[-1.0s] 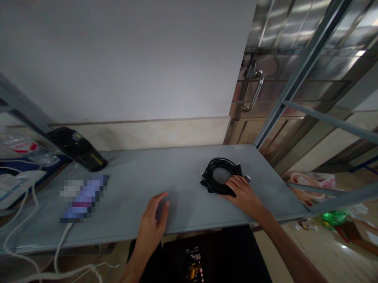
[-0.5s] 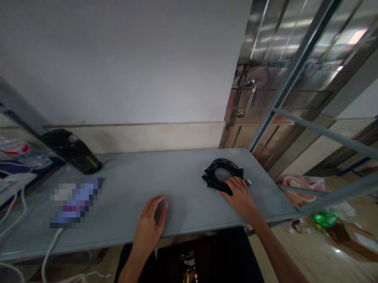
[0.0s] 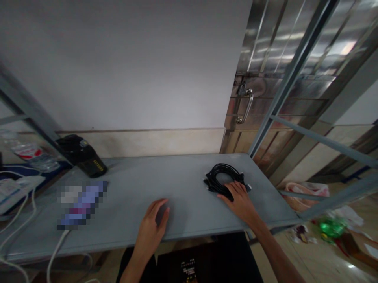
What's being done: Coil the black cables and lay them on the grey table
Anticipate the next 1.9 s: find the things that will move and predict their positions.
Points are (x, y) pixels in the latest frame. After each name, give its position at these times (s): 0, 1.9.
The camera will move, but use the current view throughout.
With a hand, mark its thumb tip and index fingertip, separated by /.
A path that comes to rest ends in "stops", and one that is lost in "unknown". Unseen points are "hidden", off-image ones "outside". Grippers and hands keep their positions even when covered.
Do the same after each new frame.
black cable: (224, 179) (240, 122)
left hand: (167, 208)/(168, 202) (176, 216)/(176, 206)
right hand: (219, 194)/(222, 186) (279, 95)/(275, 121)

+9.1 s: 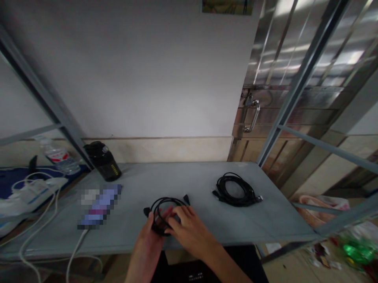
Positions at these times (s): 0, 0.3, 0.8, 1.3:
black cable: (167, 212) (172, 207) (178, 201) (178, 201)
right hand: (165, 236)/(167, 222) (197, 211)/(198, 199) (226, 203)/(227, 188) (228, 203)/(227, 193)

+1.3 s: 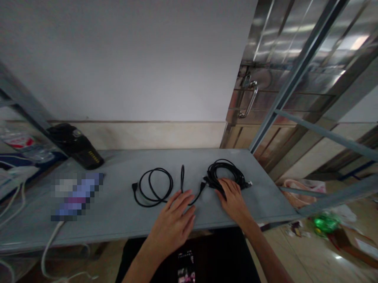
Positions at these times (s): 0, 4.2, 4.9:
black cable: hidden (187, 225) (198, 216)
left hand: (191, 219)/(200, 211) (158, 240)/(175, 240) (75, 226)/(104, 213)
right hand: (217, 190)/(217, 180) (219, 214)/(208, 228) (307, 204)/(288, 205)

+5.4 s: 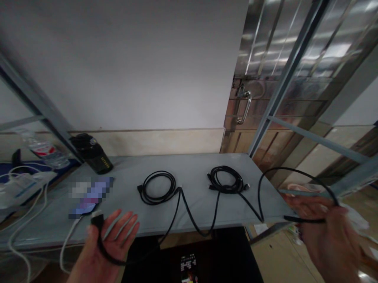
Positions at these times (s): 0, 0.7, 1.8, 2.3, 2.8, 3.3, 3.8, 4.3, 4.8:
black cable: (210, 216) (176, 216) (157, 187) (158, 186) (160, 185) stops
black cable: hidden hidden hidden hidden hidden (226, 178) (226, 178) (226, 175) (242, 174)
left hand: (97, 221)/(118, 213) (160, 207)/(168, 203) (148, 186)/(137, 179) (163, 199)/(164, 193) (164, 198)/(166, 194) (164, 196)/(164, 191) (165, 196)/(163, 188) (162, 195)/(160, 186) (161, 195)/(160, 185)

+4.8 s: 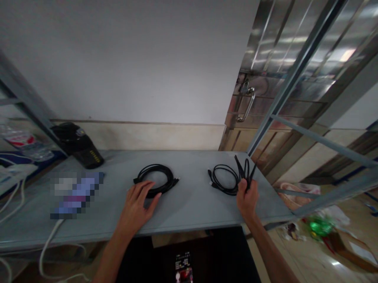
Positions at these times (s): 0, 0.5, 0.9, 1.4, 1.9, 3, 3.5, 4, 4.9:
black cable: (244, 173) (245, 168) (244, 164) (257, 150) (251, 150) (330, 103) (306, 145) (254, 167) (201, 205)
left hand: (158, 193)/(157, 183) (159, 194)/(157, 183) (160, 194)/(157, 182) (160, 194)/(157, 182) (160, 194)/(157, 183) (230, 207)/(225, 182) (231, 202)/(226, 200) (195, 196)/(200, 204) (71, 217)/(78, 209)
right hand: (243, 180)/(243, 184) (254, 170)/(252, 178) (250, 157)/(248, 163) (271, 140)/(266, 151) (264, 137)/(258, 144) unknown

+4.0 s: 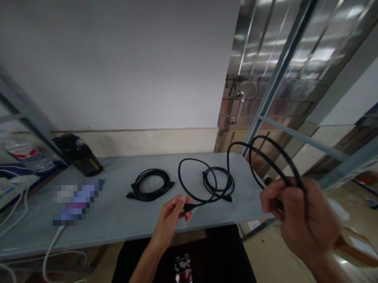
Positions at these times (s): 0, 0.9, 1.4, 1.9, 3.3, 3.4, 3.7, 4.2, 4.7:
black cable: (236, 167) (191, 205) (195, 201) (155, 226) (158, 177) (155, 177) (154, 182) stops
left hand: (186, 197)/(192, 205) (72, 223)/(78, 215) (108, 216)/(118, 213) (134, 207)/(153, 204) (148, 181)/(147, 181) (145, 182)/(143, 181) (142, 185)/(140, 179) (140, 183)/(133, 175) (162, 195)/(161, 187)
right hand: (285, 186)/(272, 194) (281, 194)/(272, 195) unknown

